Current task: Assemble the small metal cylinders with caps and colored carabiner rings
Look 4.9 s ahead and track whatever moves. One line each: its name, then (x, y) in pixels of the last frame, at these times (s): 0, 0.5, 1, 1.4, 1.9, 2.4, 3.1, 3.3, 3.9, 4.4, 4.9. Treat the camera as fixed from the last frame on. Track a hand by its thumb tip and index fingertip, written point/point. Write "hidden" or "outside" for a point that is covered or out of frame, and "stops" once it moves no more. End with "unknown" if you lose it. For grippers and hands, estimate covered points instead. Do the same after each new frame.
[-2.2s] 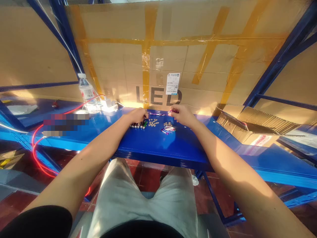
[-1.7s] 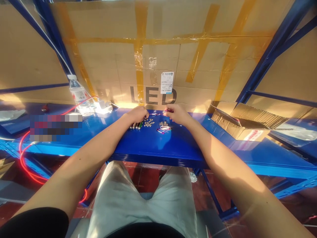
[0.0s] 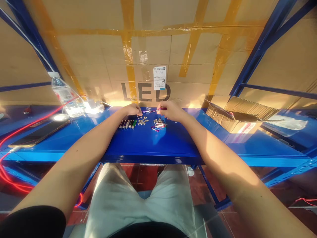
purple carabiner ring: (163, 108) (163, 108) (164, 108) (163, 109) (163, 110) (162, 110) (162, 111) (162, 110) (157, 111) (157, 111) (154, 111)
dark purple metal cylinder: hidden (137, 111) (127, 112) (117, 121) (117, 124) hidden hidden hidden hidden hidden hidden
left hand: (142, 115)/(141, 115) (131, 116)/(136, 117) (126, 114)/(128, 114) (119, 120)/(118, 119) (122, 122)/(120, 122) (136, 116)/(138, 117) (133, 117)/(132, 118) (138, 112)/(140, 114) (153, 112)/(152, 112) (152, 112)/(149, 113) (152, 112)/(150, 112)

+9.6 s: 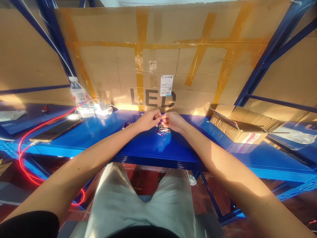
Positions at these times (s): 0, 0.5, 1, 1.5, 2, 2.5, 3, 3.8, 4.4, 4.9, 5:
purple carabiner ring: (162, 119) (161, 118) (163, 117) (164, 118) (167, 118) (171, 118) (174, 119) (175, 120) (161, 129) (161, 132) (161, 132)
left hand: (159, 120)/(160, 120) (160, 117)/(159, 117) (151, 112)/(155, 112) (140, 110)/(137, 109) (156, 118)/(156, 118) (160, 122)/(163, 124) (164, 124)/(166, 125) (164, 123)/(168, 125) (161, 120)/(161, 122) (151, 117)/(152, 117) (152, 118)/(152, 118)
right hand: (160, 119)/(165, 116) (161, 116)/(165, 114) (163, 116)/(164, 114) (164, 120)/(163, 118) (168, 121)/(168, 120) (171, 123)/(171, 122) (174, 124)/(175, 123) (175, 124)/(175, 123) (163, 129)/(162, 129) (170, 114)/(173, 117) (170, 114)/(172, 117)

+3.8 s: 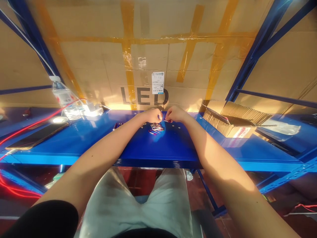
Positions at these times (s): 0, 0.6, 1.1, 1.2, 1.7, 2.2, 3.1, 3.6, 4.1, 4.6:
purple carabiner ring: (167, 118) (154, 128) (153, 131) (153, 131) hidden hidden hidden hidden hidden hidden
pink-purple carabiner ring: (145, 115) (145, 115) (145, 115) (146, 115) (155, 109) (155, 110) (156, 113) (157, 114) stops
dark red metal cylinder: hidden hidden hidden hidden (148, 108) (148, 110) (150, 113) (144, 110) (134, 114) (142, 117)
left hand: (157, 122)/(161, 124) (153, 119)/(154, 121) (144, 117)/(145, 116) (145, 117)/(145, 117) (154, 110)/(157, 110) (156, 110)/(156, 111) (152, 111)/(154, 116) (147, 111)/(151, 112) (134, 118)/(137, 119) (139, 119)/(144, 120)
right hand: (168, 122)/(167, 121) (155, 128)/(155, 128) (162, 112)/(165, 115) (162, 113)/(164, 116) (155, 113)/(154, 111) (156, 112)/(160, 114) (157, 115)/(162, 116) (156, 116)/(162, 118) stops

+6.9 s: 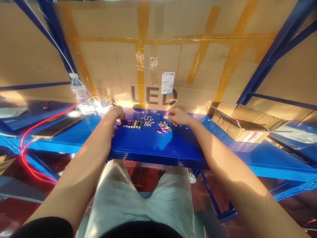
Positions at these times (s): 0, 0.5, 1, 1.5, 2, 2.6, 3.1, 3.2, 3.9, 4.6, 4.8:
pink-purple carabiner ring: (167, 116) (167, 116) (167, 116) (164, 115) (162, 114) (163, 113) (163, 112) (163, 112) (163, 111) (161, 114) (165, 112)
right hand: (166, 118)/(169, 119) (165, 118)/(169, 120) (164, 119)/(170, 120) (164, 118)/(167, 118) (163, 119)/(162, 118) (161, 114)/(163, 114) (160, 117)/(161, 113) (160, 117)/(162, 114) (164, 113)/(165, 111) (164, 119)/(160, 119) (166, 114)/(164, 114)

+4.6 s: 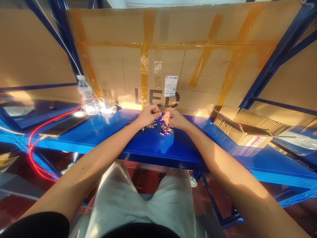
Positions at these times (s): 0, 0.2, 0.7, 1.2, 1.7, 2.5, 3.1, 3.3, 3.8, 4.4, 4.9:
green metal cylinder: (145, 126) (145, 126) (145, 126) (145, 126) (145, 126) (145, 126) (144, 125) (144, 125) (142, 110) (136, 113) (136, 113)
pink-purple carabiner ring: (164, 116) (168, 115) (172, 115) (168, 125) (165, 131) hidden hidden hidden hidden hidden hidden
left hand: (161, 114)/(157, 114) (157, 114)/(158, 112) (160, 116)/(160, 117) (158, 114)/(159, 118) (127, 102)/(129, 106) (133, 110)/(132, 114) (145, 130)/(148, 124) (144, 132)/(147, 126) (144, 111)/(145, 108) (138, 113)/(137, 110) (139, 114)/(136, 110)
right hand: (167, 121)/(164, 121) (169, 116)/(167, 116) (171, 115)/(171, 116) (171, 126)/(170, 126) (172, 117)/(175, 120) (180, 124)/(179, 125) (179, 124)/(179, 125) (179, 124)/(179, 125) (176, 125)/(178, 125) (170, 131)/(175, 131) (171, 133)/(176, 132)

